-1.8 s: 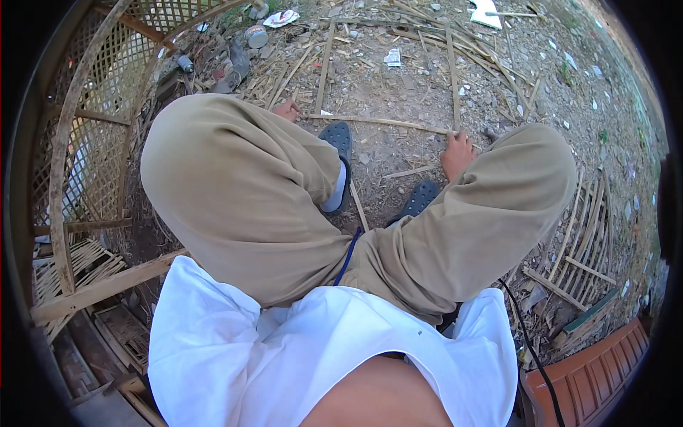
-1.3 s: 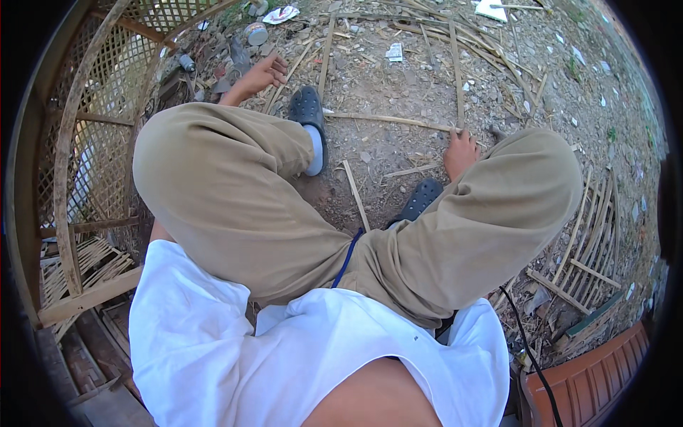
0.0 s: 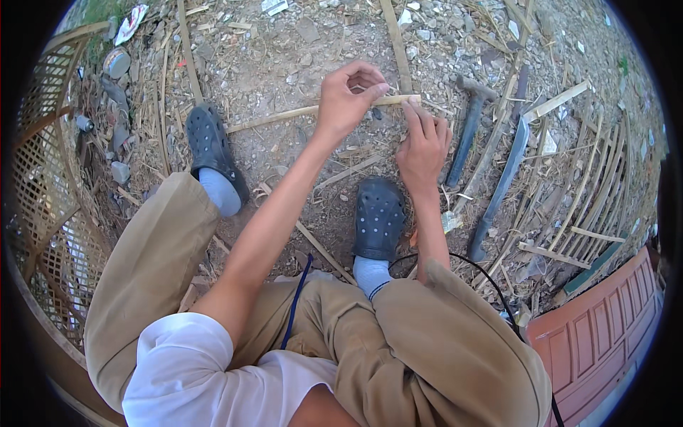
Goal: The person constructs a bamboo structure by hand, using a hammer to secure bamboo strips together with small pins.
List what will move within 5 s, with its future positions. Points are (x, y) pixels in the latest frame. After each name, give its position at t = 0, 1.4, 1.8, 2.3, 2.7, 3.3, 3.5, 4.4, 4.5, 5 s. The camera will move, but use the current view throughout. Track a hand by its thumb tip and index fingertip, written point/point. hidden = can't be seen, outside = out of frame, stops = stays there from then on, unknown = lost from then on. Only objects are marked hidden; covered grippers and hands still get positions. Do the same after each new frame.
pale thin bamboo strip: (312, 110) (325, 107) stops
left hand: (387, 87)/(382, 80) (412, 112)/(405, 93) (401, 89)/(396, 80) (403, 96)/(404, 94) (404, 94)/(404, 76) (407, 97)/(401, 66) (406, 97)/(407, 79) (403, 90)/(406, 80) (402, 89)/(406, 79) (407, 100)/(412, 93)
right hand: (415, 135)/(407, 103) (415, 118)/(419, 111) (421, 125)/(429, 110) (424, 128)/(431, 110) (424, 127)/(429, 110) stops

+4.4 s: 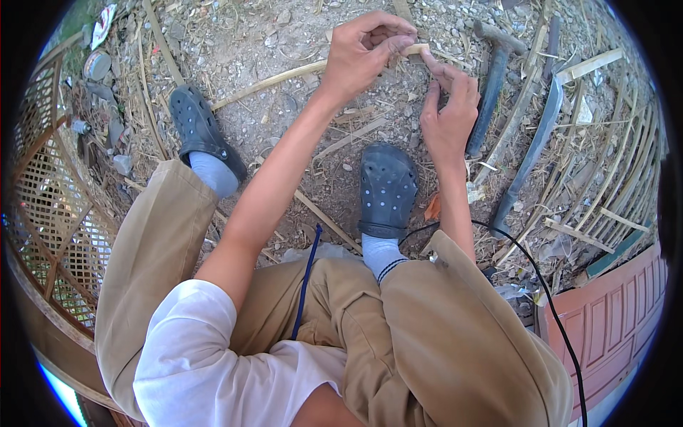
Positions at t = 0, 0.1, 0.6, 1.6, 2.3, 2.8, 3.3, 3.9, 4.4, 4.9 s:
hammer with dark handle: (494, 82) (494, 82) (494, 82) (494, 82) (492, 79) (499, 89) (443, 104) (445, 116) (448, 107) (443, 100)
left hand: (408, 40)/(411, 28) (407, 39)/(410, 27) (414, 52)/(419, 43) (413, 53)/(419, 42) (414, 53)/(414, 44) (416, 54)/(407, 43) (416, 55)/(409, 43) (418, 54)/(401, 48) stops
right hand: (436, 84)/(439, 67) (436, 85)/(439, 66) (435, 84)/(439, 68) (436, 85)/(440, 67) (478, 113)/(495, 98) (475, 112)/(478, 122) (430, 133)/(431, 140) (436, 137)/(433, 138) (447, 135)/(432, 143) (441, 128)/(432, 133)

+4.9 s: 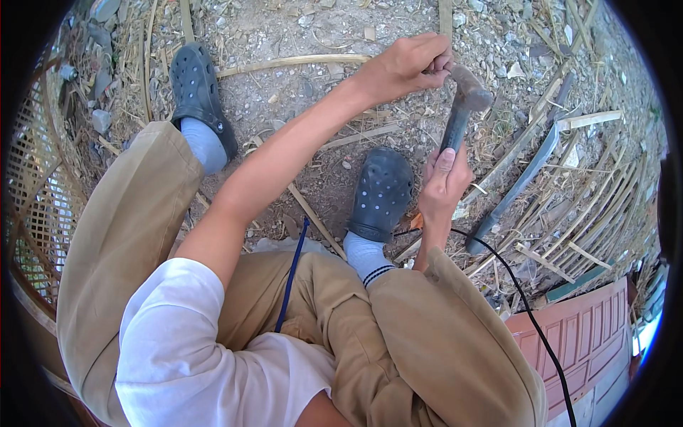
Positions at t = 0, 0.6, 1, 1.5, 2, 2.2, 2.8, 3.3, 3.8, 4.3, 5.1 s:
hammer with dark handle: (458, 121) (475, 139) (459, 124) (450, 119) (449, 122) (465, 134) (452, 120) (469, 137) (456, 121) (456, 112) (458, 120)
left hand: (445, 73)/(432, 62) (443, 72)/(432, 61) (445, 71)/(431, 60) (444, 71)/(429, 60) (446, 73)/(434, 61) (448, 73)/(435, 60) (442, 72)/(433, 60) (431, 61)/(435, 53) stops
right hand: (451, 145)/(436, 147) (454, 151)/(432, 151) (455, 152)/(433, 158) (452, 145)/(432, 151) (450, 150)/(433, 143) (452, 152)/(434, 147) (449, 141)/(431, 151) (441, 154)/(439, 161) (443, 143)/(444, 150) (443, 134)/(445, 138) (443, 143)/(442, 143)

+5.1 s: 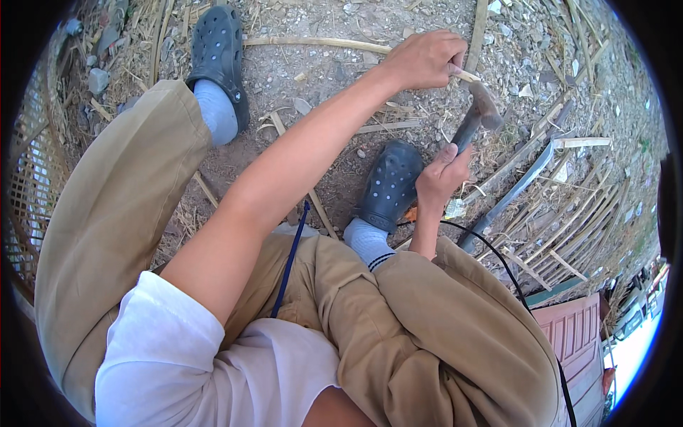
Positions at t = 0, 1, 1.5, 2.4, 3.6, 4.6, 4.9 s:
hammer with dark handle: (470, 126) (490, 131) (474, 116) (489, 123) (490, 143) (531, 122) (544, 115)
right hand: (456, 145)/(452, 145) (469, 142)/(454, 145) (461, 135)/(450, 141) (469, 141)/(450, 146) (472, 146)/(468, 154) unknown

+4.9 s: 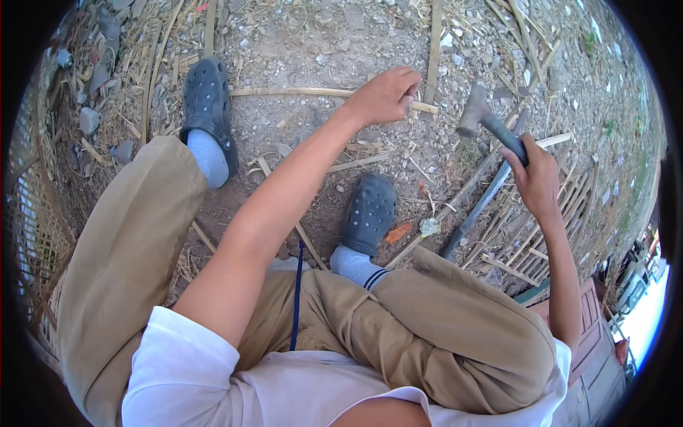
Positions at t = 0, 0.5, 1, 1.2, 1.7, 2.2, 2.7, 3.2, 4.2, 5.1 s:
hammer with dark handle: (498, 129) (456, 136) (447, 161) (457, 128) (443, 160) (447, 142) (444, 169) (440, 143) (427, 142) (434, 143)
left hand: (408, 99)/(410, 92) (409, 99)/(406, 91) (408, 98)/(405, 91) (408, 97)/(403, 90) (409, 100)/(406, 94) (405, 99)/(404, 94) (409, 100)/(409, 95) (426, 112)/(422, 103) (410, 97)/(416, 95) (413, 94)/(416, 89)
right hand: (505, 145)/(522, 147) (472, 154)/(485, 144) (469, 159)/(479, 149) (475, 146)/(487, 135) (466, 160)/(478, 147) (468, 146)/(482, 134) (456, 185)/(470, 176) (434, 159)/(421, 174) (425, 164)/(407, 172) (429, 159)/(409, 169)

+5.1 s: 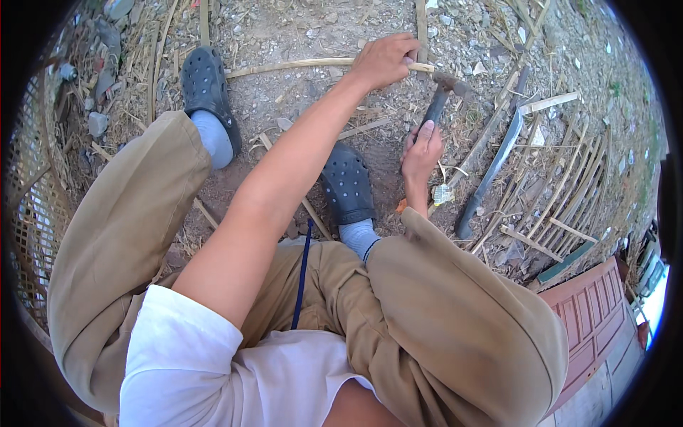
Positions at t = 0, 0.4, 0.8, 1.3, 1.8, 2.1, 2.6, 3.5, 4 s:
hammer with dark handle: (435, 108) (445, 109) (448, 118) (430, 98) (446, 119) (444, 109) (459, 94) (458, 80) (504, 100)
left hand: (408, 61)/(410, 56) (408, 61)/(408, 57) (409, 62)/(409, 58) (405, 59)/(406, 55) (409, 61)/(409, 56) (404, 61)/(403, 57) (405, 67)/(404, 64) (397, 74)/(403, 69) (397, 70)/(398, 66)
right hand: (432, 124)/(413, 137) (431, 119)/(411, 126) (429, 124)/(418, 127) (418, 114)/(420, 121) (429, 126)/(425, 135) (456, 123)/(469, 123) (474, 106)/(493, 94) (473, 92)/(493, 82) (506, 114)/(514, 137)

